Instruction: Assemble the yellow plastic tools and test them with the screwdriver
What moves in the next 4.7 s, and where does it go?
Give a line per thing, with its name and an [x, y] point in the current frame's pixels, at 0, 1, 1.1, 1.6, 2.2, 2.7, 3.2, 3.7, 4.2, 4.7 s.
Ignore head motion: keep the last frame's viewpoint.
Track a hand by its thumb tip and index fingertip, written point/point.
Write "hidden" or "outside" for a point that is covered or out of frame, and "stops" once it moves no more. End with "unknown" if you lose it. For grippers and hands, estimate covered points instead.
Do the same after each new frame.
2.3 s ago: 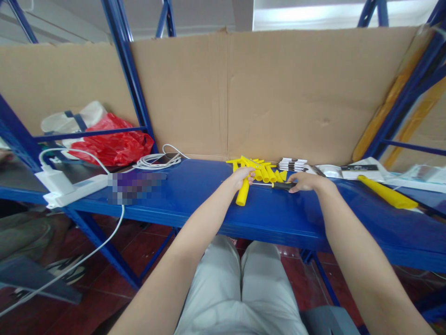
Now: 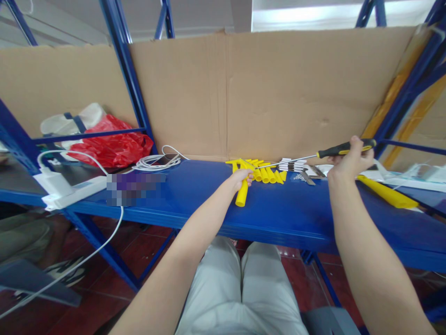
black and yellow screwdriver: [319, 154] [318, 154] [319, 154] [318, 155] [318, 154] [318, 154] [318, 154] [314, 153] [302, 135] [294, 130]
right hand: [352, 140]/[357, 144] [350, 141]/[358, 145] [352, 142]/[359, 145] [350, 141]/[356, 144] [350, 141]/[357, 145] [350, 141]/[357, 144] [351, 141]/[356, 144] [350, 134]/[351, 143] [324, 101]/[330, 112] [314, 97]/[315, 105]

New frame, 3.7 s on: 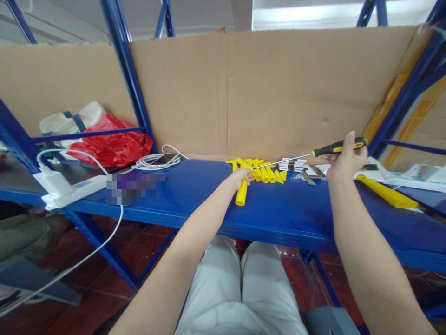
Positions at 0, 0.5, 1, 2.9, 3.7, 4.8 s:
black and yellow screwdriver: [314, 153] [302, 135] [294, 130] [304, 152] stops
right hand: [351, 134]/[351, 143] [324, 101]/[331, 111] [314, 96]/[316, 104] [342, 142]/[338, 150] [339, 143]/[340, 150] [339, 144]/[340, 152]

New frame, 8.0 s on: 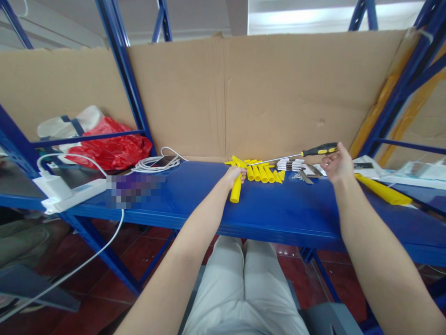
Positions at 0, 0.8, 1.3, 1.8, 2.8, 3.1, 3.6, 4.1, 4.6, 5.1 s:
black and yellow screwdriver: [302, 154] [302, 153] [299, 154] [301, 155] [303, 156] [300, 152] [301, 154] [308, 157] [313, 162] [293, 168]

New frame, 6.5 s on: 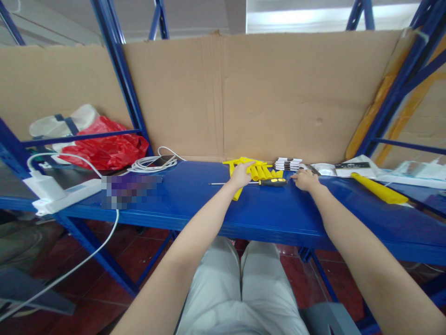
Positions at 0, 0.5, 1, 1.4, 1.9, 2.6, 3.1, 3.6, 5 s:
yellow plastic T-shaped scraper: [242, 180] [244, 180] [246, 180] [246, 181] [247, 180] [253, 176] [254, 177] [254, 174] [251, 180]
left hand: [248, 176]/[256, 162] [250, 177]/[258, 165] [254, 176]/[262, 167] [254, 177]/[263, 167] [254, 176]/[261, 167] [256, 177]/[268, 170] [256, 178]/[266, 170] [255, 174]/[266, 165] [259, 175]/[260, 158]
right hand: [293, 178]/[287, 177] [287, 182]/[287, 184] [288, 181]/[288, 181] [287, 181]/[286, 182] [285, 170]/[282, 172] [268, 168]/[269, 171] [268, 169]/[271, 170] [269, 165]/[272, 170] [301, 179]/[297, 179]

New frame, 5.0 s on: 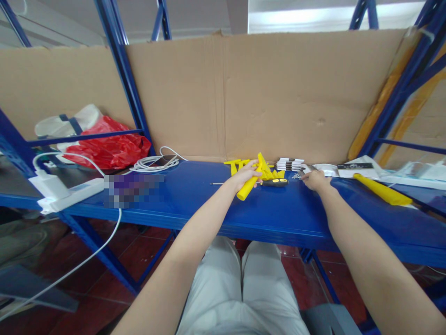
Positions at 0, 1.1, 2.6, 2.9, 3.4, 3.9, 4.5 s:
left hand: [261, 175]/[261, 158] [262, 177]/[262, 161] [267, 180]/[269, 161] [267, 182]/[270, 162] [269, 184]/[268, 163] [258, 173]/[254, 156] [255, 171]/[249, 158]
right hand: [303, 179]/[299, 179] [298, 179]/[297, 182] [274, 165]/[273, 167] [272, 165]/[271, 167] [268, 164]/[272, 158] [274, 179]/[274, 179] [282, 178]/[282, 174]

